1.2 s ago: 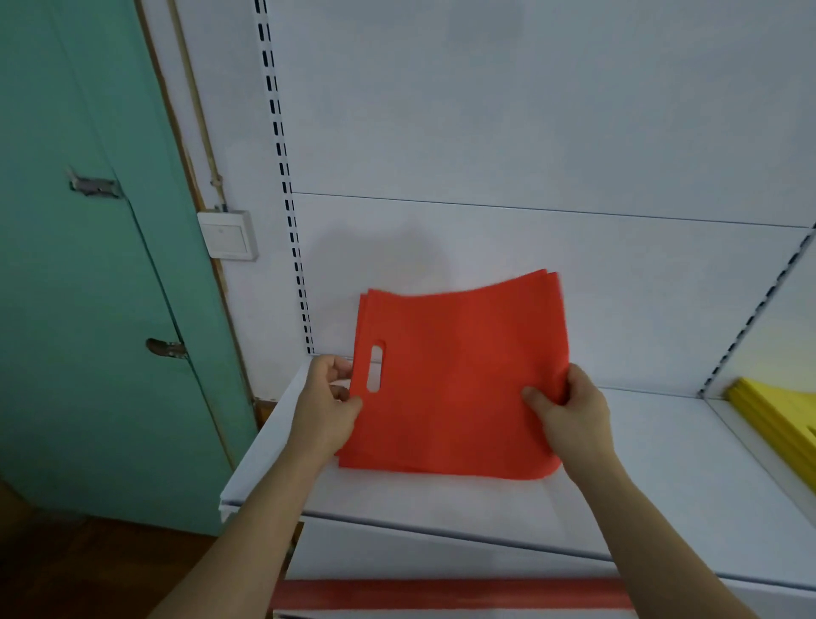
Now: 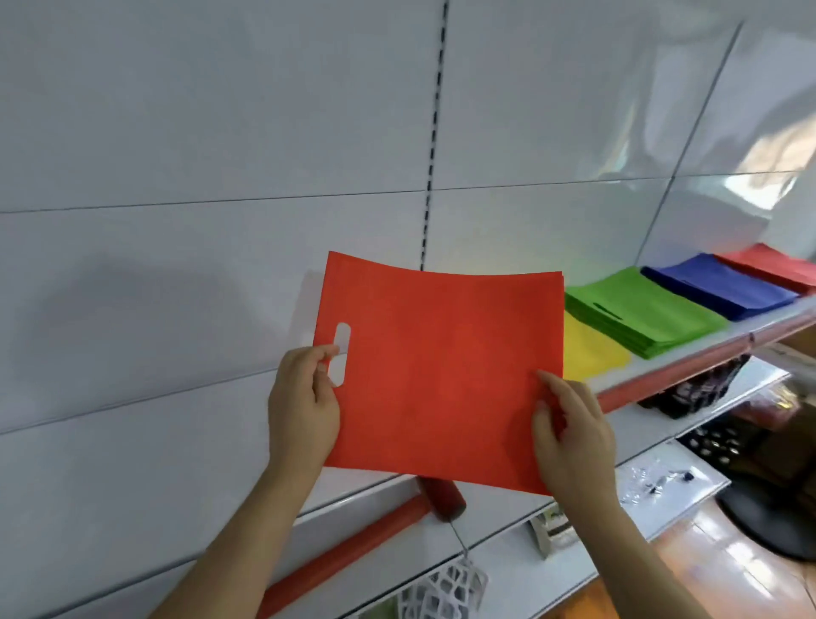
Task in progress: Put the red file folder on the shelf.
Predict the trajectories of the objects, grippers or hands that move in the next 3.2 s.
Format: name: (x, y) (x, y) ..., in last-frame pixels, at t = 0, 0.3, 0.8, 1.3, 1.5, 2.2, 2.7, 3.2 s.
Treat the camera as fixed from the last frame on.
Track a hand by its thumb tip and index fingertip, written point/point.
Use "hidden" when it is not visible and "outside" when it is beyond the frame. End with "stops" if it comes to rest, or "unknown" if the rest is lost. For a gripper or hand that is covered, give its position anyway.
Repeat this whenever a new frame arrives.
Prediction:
thin stack of red folder-like bags: (442, 373) (647, 377) outside outside outside outside (778, 265) (758, 275)
left hand: (315, 374)/(333, 354) (525, 360)/(539, 340) (707, 346)/(721, 324) outside outside (779, 263)/(776, 254) (745, 270)/(731, 264) (739, 273)/(723, 275)
right hand: (546, 407)/(541, 377) (768, 434)/(763, 399) outside outside outside outside outside/(809, 251) (785, 273)/(779, 275)

